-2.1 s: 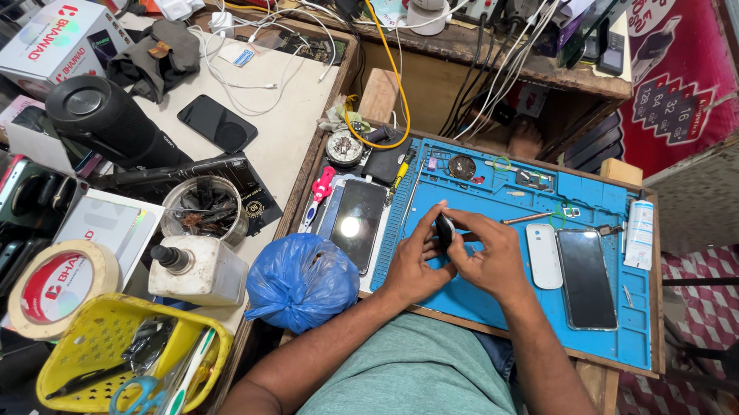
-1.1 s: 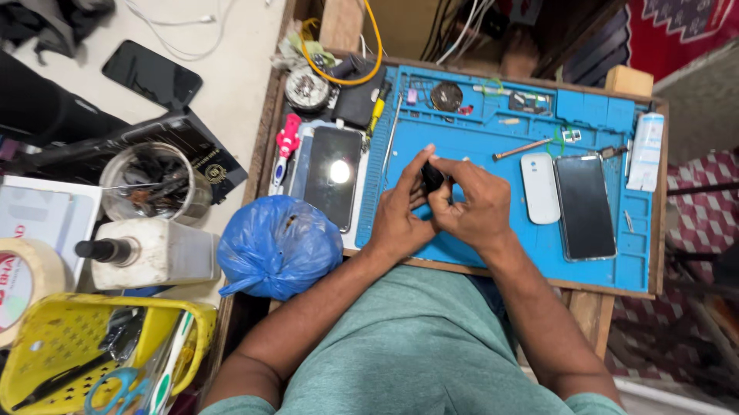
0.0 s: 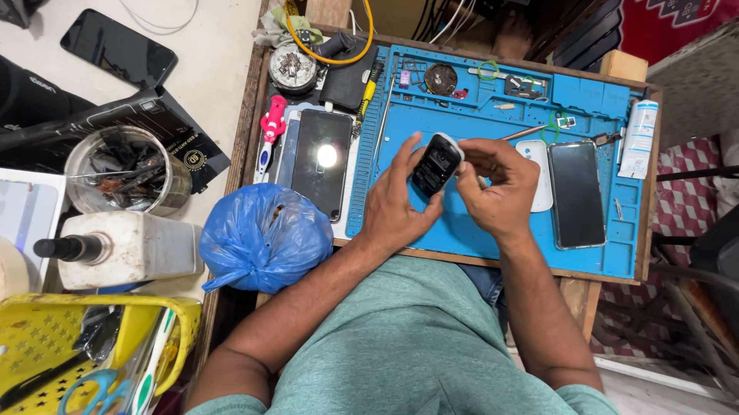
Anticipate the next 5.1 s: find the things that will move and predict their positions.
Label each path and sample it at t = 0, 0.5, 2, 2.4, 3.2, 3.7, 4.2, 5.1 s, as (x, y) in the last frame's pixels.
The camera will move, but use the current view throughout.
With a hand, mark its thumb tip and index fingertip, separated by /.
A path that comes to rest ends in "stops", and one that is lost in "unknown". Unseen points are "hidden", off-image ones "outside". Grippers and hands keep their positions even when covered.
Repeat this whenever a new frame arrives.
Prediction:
black keypad phone body: (435, 166) (450, 167) (442, 175) (451, 179) (453, 188) (451, 172) (443, 169) (442, 169)
white phone front cover with keypad: (440, 165) (453, 168) (432, 177) (442, 180) (447, 191) (446, 168) (435, 169) (434, 170)
left hand: (438, 195)/(415, 132) (436, 196)/(435, 150) (443, 195)/(439, 162) (448, 201)/(448, 167) (450, 214)/(456, 180) (441, 194)/(426, 134) (449, 222)/(426, 127) (442, 198)/(429, 140)
right hand: (462, 162)/(462, 142) (481, 169)/(487, 142) (443, 197)/(448, 160) (454, 201)/(452, 155) (456, 210)/(456, 167) (450, 200)/(449, 189) (449, 200)/(459, 189) (443, 218)/(449, 192)

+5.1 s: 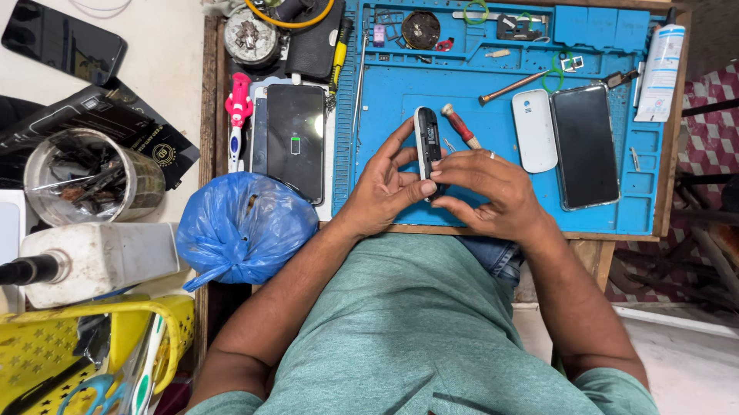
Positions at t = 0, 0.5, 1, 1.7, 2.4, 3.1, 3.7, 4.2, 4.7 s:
black keypad phone body: (430, 150) (427, 162) (421, 161) (413, 165) (413, 165) (419, 163) (418, 165) (419, 160) (413, 153)
white phone front cover with keypad: (420, 151) (417, 163) (413, 164) (408, 166) (404, 168) (411, 164) (410, 167) (411, 164) (407, 158)
left hand: (431, 183)/(415, 115) (437, 205)/(406, 106) (421, 204)/(406, 109) (418, 210)/(395, 115) (417, 211)/(390, 112) (431, 206)/(405, 113) (428, 209)/(405, 113) (431, 208)/(401, 108) (432, 194)/(393, 111)
right hand: (434, 205)/(438, 177) (442, 211)/(433, 177) (439, 210)/(427, 178) (428, 222)/(410, 190) (434, 211)/(418, 186) (437, 209)/(424, 185) (436, 209)/(427, 187) (507, 155)/(513, 122) (464, 158)/(463, 147)

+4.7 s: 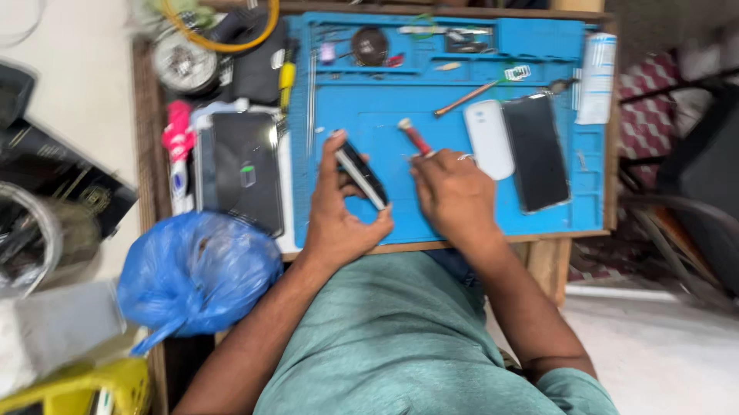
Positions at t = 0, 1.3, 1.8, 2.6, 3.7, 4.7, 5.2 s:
black keypad phone body: (363, 173) (356, 165) (357, 169) (356, 173) (351, 175) stops
white phone front cover with keypad: (358, 179) (352, 171) (354, 174) (353, 178) (347, 179) (343, 178) (341, 185)
left hand: (387, 210)/(337, 133) (384, 202)/(324, 124) (392, 202)/(329, 129) (389, 205)/(329, 134) (378, 200)/(320, 133) (379, 211)/(316, 131) (383, 211)/(312, 142)
right hand: (415, 172)/(412, 161) (406, 191)/(401, 184) (388, 198)/(386, 188) (386, 199)/(390, 195) (373, 203)/(379, 200) (390, 198)/(384, 192) (412, 178)/(407, 169)

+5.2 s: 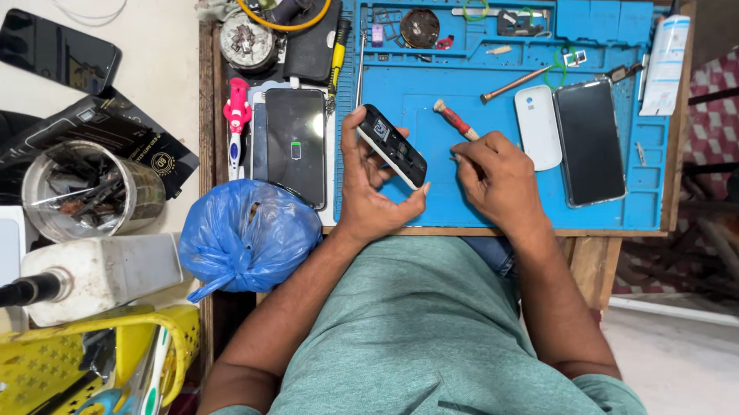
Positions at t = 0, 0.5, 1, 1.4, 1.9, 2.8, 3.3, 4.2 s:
white phone front cover with keypad: (386, 157) (381, 149) (385, 148) (385, 146) stops
left hand: (426, 188)/(360, 110) (422, 179)/(351, 103) (423, 176)/(358, 105) (428, 175)/(360, 105) (431, 176)/(361, 105) (421, 177)/(358, 107) (421, 176)/(366, 110) (412, 167)/(383, 113)
right hand: (459, 156)/(455, 147) (460, 171)/(460, 161) (433, 171)/(435, 156) (414, 171)/(415, 158) (413, 170)/(414, 158) (426, 173)/(428, 160) stops

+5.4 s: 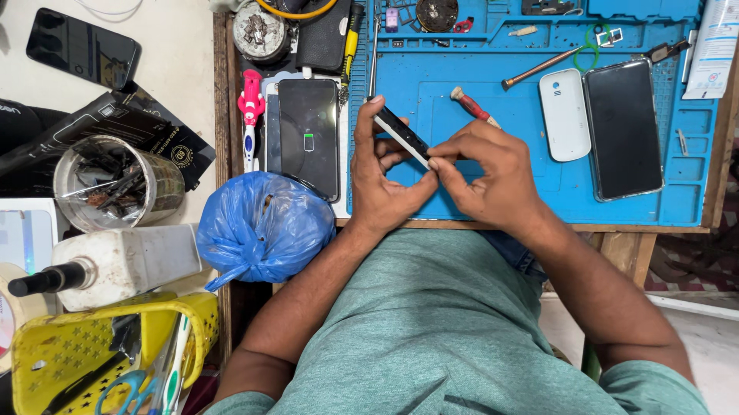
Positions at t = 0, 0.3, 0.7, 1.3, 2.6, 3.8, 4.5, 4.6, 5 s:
black keypad phone body: (403, 135) (403, 135) (405, 135) (403, 126) (404, 129) (422, 140) (446, 126) (445, 127) (489, 101)
white phone front cover with keypad: (400, 139) (399, 140) (402, 139) (399, 130) (399, 133) (416, 143) (416, 142) (414, 142) (396, 124)
left hand: (439, 167)/(376, 98) (441, 168)/(377, 98) (443, 166)/(380, 98) (434, 161)/(389, 93) (436, 167)/(361, 81) (443, 192)/(393, 84) (432, 190)/(400, 83) (428, 186)/(391, 80) (422, 157)/(360, 76)
right hand: (436, 162)/(435, 150) (433, 162)/(432, 151) (432, 163)/(433, 153) (432, 169)/(424, 151) (466, 126)/(471, 115) (439, 183)/(439, 151) (469, 168)/(469, 137) (465, 169)/(465, 137) (539, 121)/(523, 101)

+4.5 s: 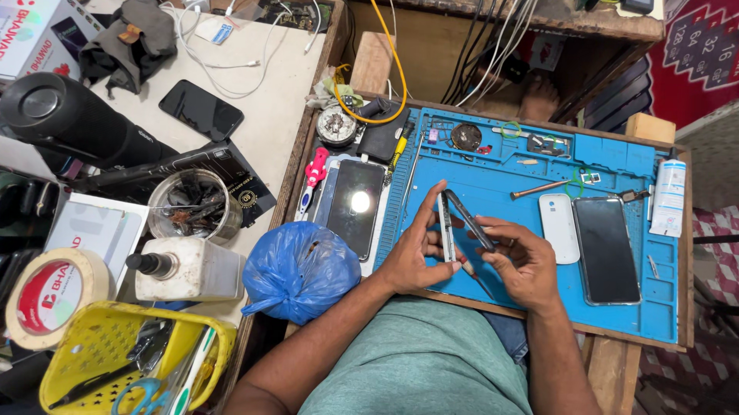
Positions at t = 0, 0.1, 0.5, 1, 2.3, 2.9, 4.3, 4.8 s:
black keypad phone body: (469, 220) (467, 222) (502, 209) (507, 211) (483, 245) (408, 205) (436, 220) (446, 228)
white phone front cover with keypad: (445, 228) (443, 228) (430, 213) (413, 200) (419, 198) stops
red-handled screwdriver: (466, 267) (466, 267) (466, 267) (466, 267) (466, 267) (454, 231) hidden hidden
left hand: (453, 266)/(440, 184) (451, 263)/(433, 181) (448, 240)/(410, 175) (450, 238)/(410, 177) (466, 258)/(470, 208) (437, 226)/(407, 180) (402, 224)/(438, 189) (426, 217)/(451, 201)
right hand: (484, 255)/(485, 231) (481, 256)/(482, 232) (540, 229)/(528, 213) (547, 225)/(533, 212) (528, 227)/(503, 226) (455, 252)/(473, 228) (435, 244)/(460, 197) (438, 249)/(469, 210)

